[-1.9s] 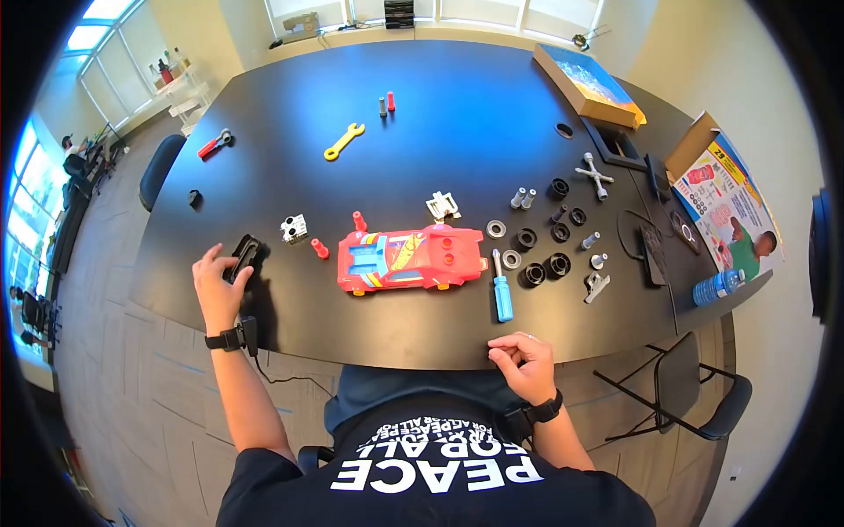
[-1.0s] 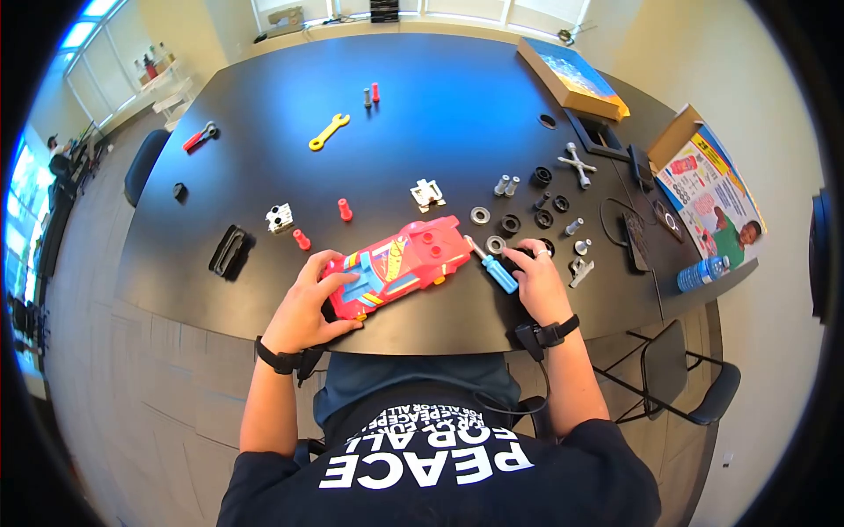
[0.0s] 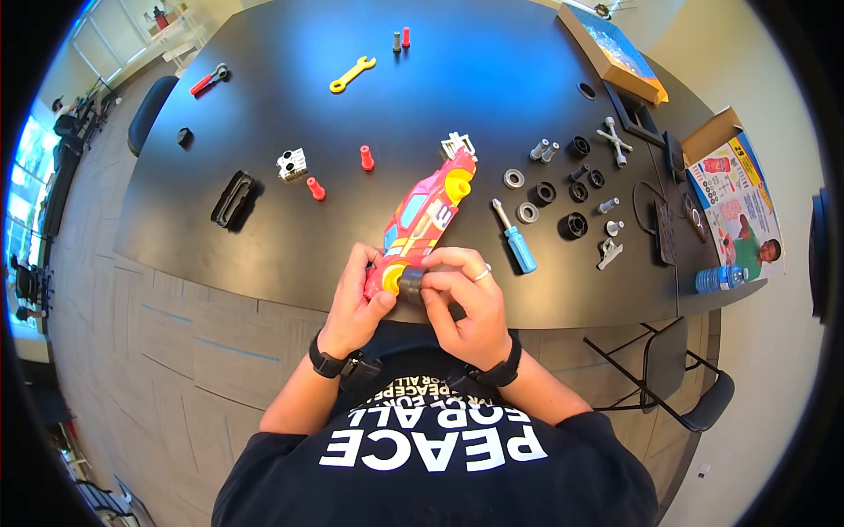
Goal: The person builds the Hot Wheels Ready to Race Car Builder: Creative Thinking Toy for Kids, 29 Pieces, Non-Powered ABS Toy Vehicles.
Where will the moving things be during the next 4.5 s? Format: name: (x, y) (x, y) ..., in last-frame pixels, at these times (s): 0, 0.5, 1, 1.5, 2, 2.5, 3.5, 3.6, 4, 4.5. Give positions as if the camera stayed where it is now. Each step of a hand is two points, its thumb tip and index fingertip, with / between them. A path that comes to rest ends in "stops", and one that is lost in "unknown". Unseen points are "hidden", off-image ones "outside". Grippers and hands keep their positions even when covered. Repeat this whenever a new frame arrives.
gray wheel rim ring: (527, 212) (527, 212) (527, 215) (472, 261) (409, 295) stops
gray toy bolt: (538, 149) (538, 149) (538, 149) (538, 149) (538, 149) (538, 149) (554, 127) (550, 142) (497, 199) (408, 290)
left hand: (393, 291)/(379, 265) (415, 310)/(373, 276) (414, 317)/(368, 279) (422, 313)/(372, 281) (427, 307)/(376, 283) stops
right hand: (424, 288)/(427, 280) (416, 286)/(416, 272) (528, 226)/(521, 204) (482, 253)/(478, 233) (415, 291)/(414, 273) (420, 303)/(427, 268) (554, 130)/(544, 109) (559, 143)/(545, 127) (425, 276)/(396, 255) (413, 302)/(407, 276)

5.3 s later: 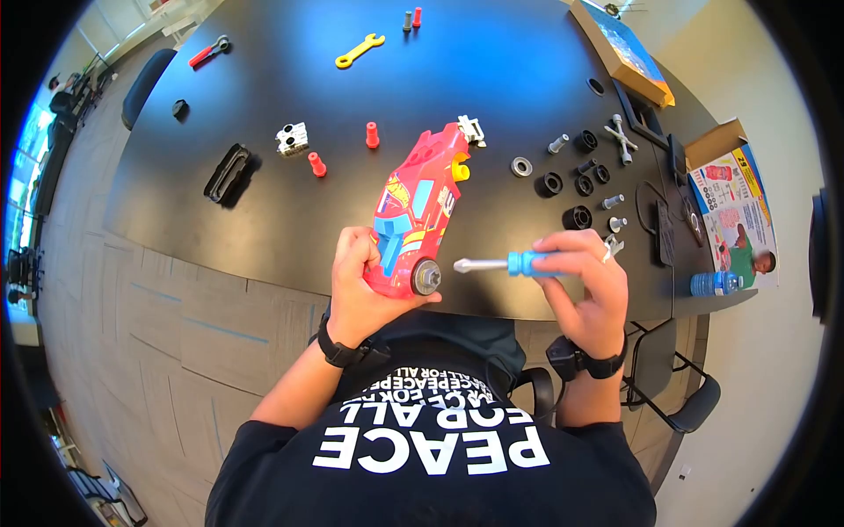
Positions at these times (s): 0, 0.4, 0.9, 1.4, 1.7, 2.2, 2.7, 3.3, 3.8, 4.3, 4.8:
red toy car body: (417, 211) (419, 213) (422, 214) (422, 213) (428, 217) (429, 212) (431, 217) stops
blue-handled toy screwdriver: (520, 263) (502, 288) (505, 292) (509, 294) (538, 250) (566, 219) stops
black toy tire: (423, 277) (430, 279) (435, 283) (437, 282) (417, 282) (384, 264) (386, 273) stops
black toy tire: (578, 219) (578, 219) (578, 219) (578, 219) (578, 219) (586, 215) (511, 185) (491, 194) stops
gray wheel rim ring: (426, 277) (434, 279) (439, 283) (441, 283) (418, 282) (384, 264) (386, 273) stops
gray toy bolt: (431, 277) (441, 282) (445, 284) (446, 285) (425, 283) (391, 262) (397, 270) (393, 266) (395, 269) stops
left hand: (433, 290)/(374, 263) (436, 292)/(378, 265) (439, 294)/(381, 267) (438, 292)/(381, 267) (419, 277)/(374, 265) (401, 268)/(373, 256) (402, 274)/(373, 260) stops
right hand: (541, 270)/(541, 257) (525, 295)/(515, 287) (512, 299)/(517, 269) (519, 298)/(517, 272) (533, 263)/(538, 239) (574, 228)/(582, 193) (493, 215)/(502, 158) (557, 190)/(567, 161) (528, 175)/(528, 146) (571, 160)/(582, 138) (578, 189)/(589, 176)

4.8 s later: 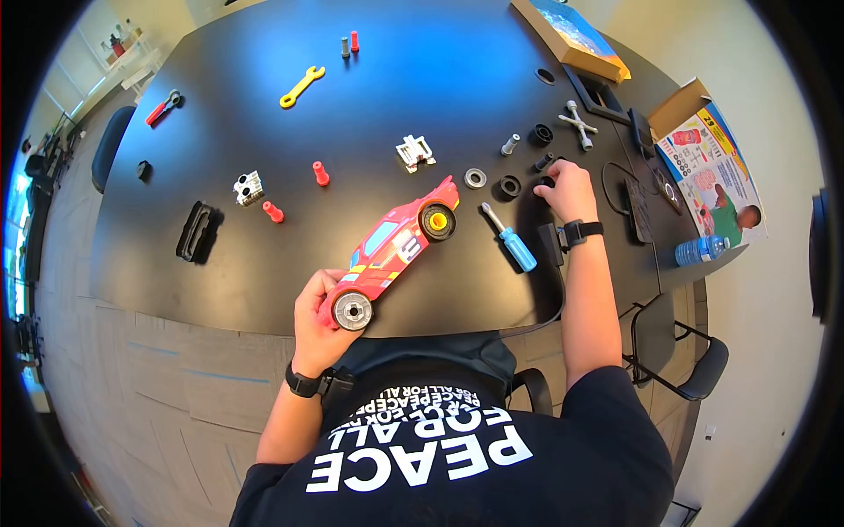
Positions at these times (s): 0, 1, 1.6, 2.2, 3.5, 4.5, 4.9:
red toy car body: (389, 249) (390, 251) (390, 251) (393, 250) (390, 250) (395, 262) (396, 265)
black toy tire: (352, 310) (354, 312) (356, 313) (355, 313) (355, 312) (385, 329) (396, 332)
black toy tire: (438, 221) (438, 224) (438, 222) (439, 224) (439, 225) (441, 235) (444, 240)
gray wheel rim ring: (352, 311) (355, 314) (357, 314) (355, 315) (356, 314) (388, 328) (399, 334)
gray toy bolt: (353, 311) (357, 315) (358, 315) (356, 315) (357, 314) (390, 330) (403, 335)
black wheel rim ring: (545, 184) (456, 214) (442, 221) (442, 224) (442, 223) (447, 230) (450, 235)
black toy bolt: (543, 162) (543, 162) (543, 162) (543, 162) (450, 219) (453, 228) (455, 234)
left hand: (369, 308)/(337, 296) (372, 308)/(338, 298) (373, 308)/(338, 298) (374, 311)/(341, 296) (371, 308)/(338, 297) (387, 309)/(341, 306) (388, 311)/(346, 310)
right hand: (539, 186)/(548, 171) (462, 208)/(456, 189) (442, 235)/(438, 205) (531, 222)/(541, 200) (449, 229)/(453, 197) (518, 238)/(518, 220) (515, 247)/(530, 196)

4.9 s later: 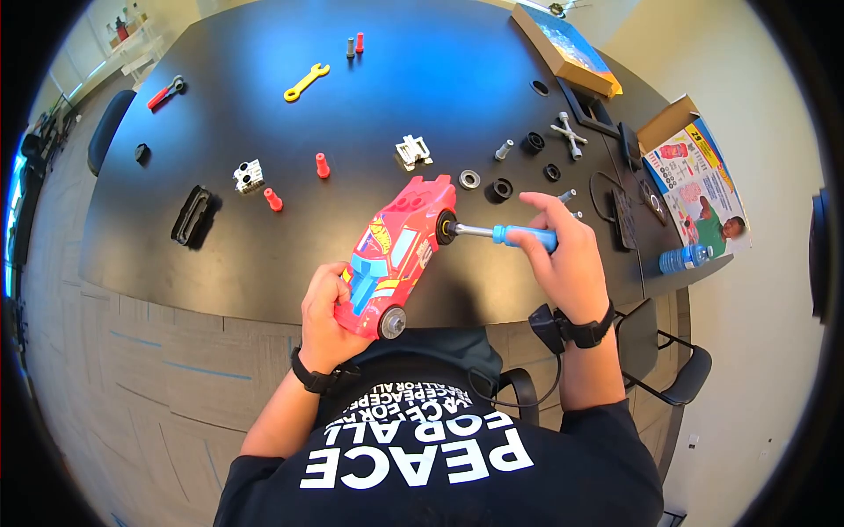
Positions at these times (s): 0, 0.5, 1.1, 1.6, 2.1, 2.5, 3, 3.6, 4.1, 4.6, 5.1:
red toy car body: (394, 254) (396, 254) (395, 256) (395, 256) (394, 252) (392, 255) (384, 248) (399, 237) (406, 242) (397, 248) (387, 242)
blue-handled toy screwdriver: (505, 235) (502, 238) (499, 240) (501, 243) (500, 245) (454, 308) (483, 264) (523, 200) (529, 208) (523, 264) (511, 254)
black toy tire: (498, 190) (498, 190) (498, 190) (498, 190) (498, 190) (498, 190) (498, 190) (498, 190) (507, 207) (486, 246) (475, 230)
gray toy bolt: (397, 324) (397, 325) (397, 326) (399, 326) (407, 322) (426, 319) hidden hidden hidden hidden hidden
left hand: (383, 301)/(343, 297) (384, 301)/(344, 298) (384, 302)/(343, 298) (384, 301)/(343, 298) (381, 301)/(345, 300) (392, 307)/(359, 309) (437, 369)/(417, 290) (429, 368)/(449, 315) (347, 289)/(356, 219) (347, 296)/(334, 245) (331, 289)/(326, 248)
right hand: (508, 241)/(524, 194) (507, 240)/(527, 192) (503, 244)/(522, 191) (498, 253)/(509, 213) (495, 247)/(497, 240) (435, 303)/(433, 293) (456, 261)/(458, 249) (498, 197)/(505, 188) (501, 215)/(510, 197) (481, 264)/(493, 231) (464, 249)/(477, 208)

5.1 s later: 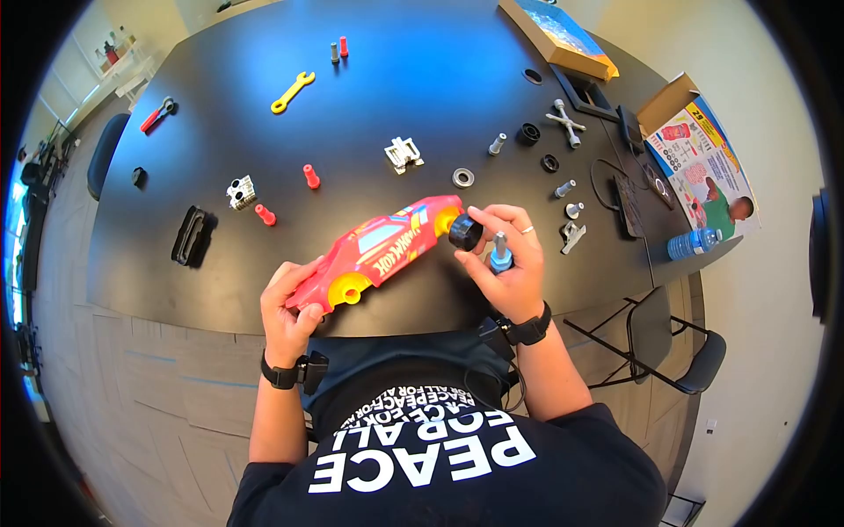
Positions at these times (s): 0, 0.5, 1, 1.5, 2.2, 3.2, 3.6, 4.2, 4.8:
blue-handled toy screwdriver: (501, 258) (519, 207) (483, 172) (532, 195) (480, 217) (474, 211) (485, 216) (476, 234) (473, 243)
black toy tire: (466, 233) (442, 223) stops
gray wheel rim ring: (463, 178) (463, 178) (466, 176) (485, 199) (442, 224) stops
left hand: (323, 303)/(319, 260) (305, 292)/(313, 256) (303, 290)/(314, 256) (301, 290)/(314, 256) (303, 292)/(315, 256) (303, 292)/(317, 258) (301, 290)/(316, 258) stops
right hand: (457, 252)/(467, 210) (477, 205)/(494, 176) (465, 181)/(472, 165) (491, 193)/(489, 178) (451, 217)/(455, 204) (433, 206)/(451, 195) (442, 206)/(452, 199) (424, 243)/(451, 202) (429, 244)/(447, 200)

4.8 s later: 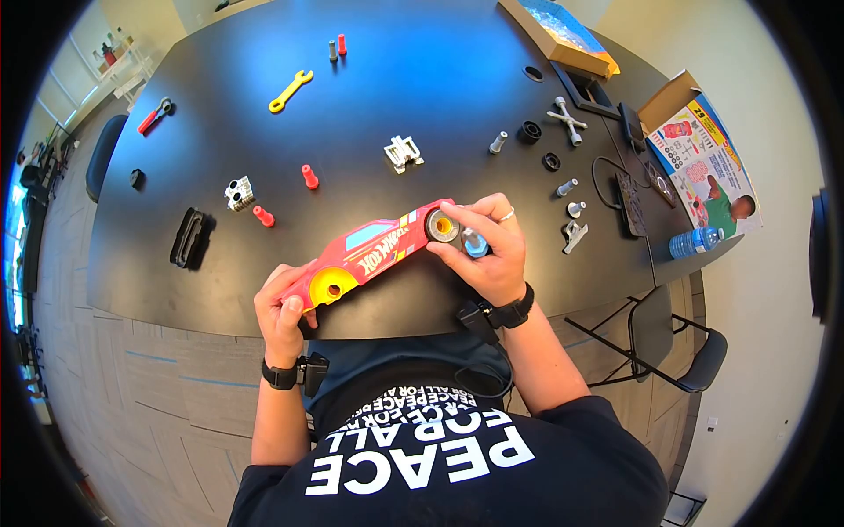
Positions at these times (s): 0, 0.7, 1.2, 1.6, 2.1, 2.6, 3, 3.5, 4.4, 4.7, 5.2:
blue-handled toy screwdriver: (475, 244) (481, 240) (478, 241) (470, 255) (475, 255) (568, 200) (571, 177) (534, 208) (483, 268) (515, 261) (500, 262)
gray toy bolt: (566, 187) (566, 187) (566, 187) (566, 187) (566, 187) (563, 189) (561, 191) (513, 214) (446, 226) (449, 231) (449, 244)
left hand: (296, 291)/(315, 262) (295, 294)/(315, 262) (295, 294)/(314, 262) (295, 291)/(315, 262) (295, 291)/(315, 262) (296, 292)/(316, 262) (298, 295)/(316, 263) (300, 295)/(317, 263) (333, 312)/(309, 259) (341, 317)/(308, 262) (360, 336)/(316, 274)
right hand: (430, 244)/(448, 200) (428, 246)/(447, 204) (430, 247)/(444, 204) (437, 246)/(429, 221) (441, 238)/(454, 198) (553, 190)/(569, 170) (564, 187)/(573, 174) (522, 217)/(503, 203) (458, 266)/(460, 237) (507, 269)/(507, 238) (496, 267)/(506, 248)

